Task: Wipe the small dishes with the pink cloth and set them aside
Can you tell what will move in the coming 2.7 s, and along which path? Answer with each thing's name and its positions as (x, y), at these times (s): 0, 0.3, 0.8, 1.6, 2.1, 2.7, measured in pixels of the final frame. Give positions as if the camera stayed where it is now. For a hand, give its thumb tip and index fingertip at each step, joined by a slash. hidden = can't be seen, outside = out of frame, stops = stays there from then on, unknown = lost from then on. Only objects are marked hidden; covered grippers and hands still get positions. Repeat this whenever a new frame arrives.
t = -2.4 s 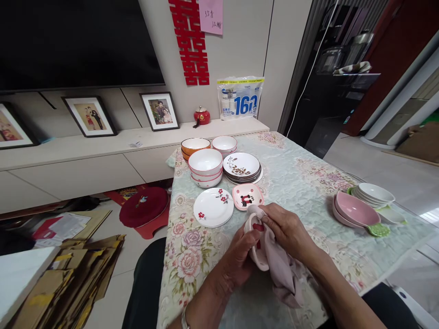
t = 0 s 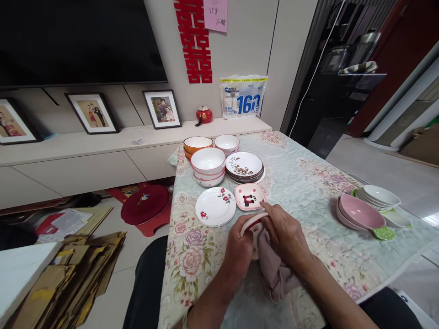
small square cream dish with red cartoon figure: (255, 234) (250, 225) (255, 232) (244, 217) (259, 224) (325, 171)
left hand: (257, 234)/(259, 216) (253, 225)/(249, 210) (258, 224)/(259, 219) (244, 215)/(238, 203) (260, 220)/(256, 207) (276, 249)/(278, 232)
right hand: (267, 217)/(260, 204) (264, 216)/(258, 208) (268, 216)/(262, 205) (270, 211)/(261, 210) (271, 214)/(274, 223) (339, 171)/(339, 177)

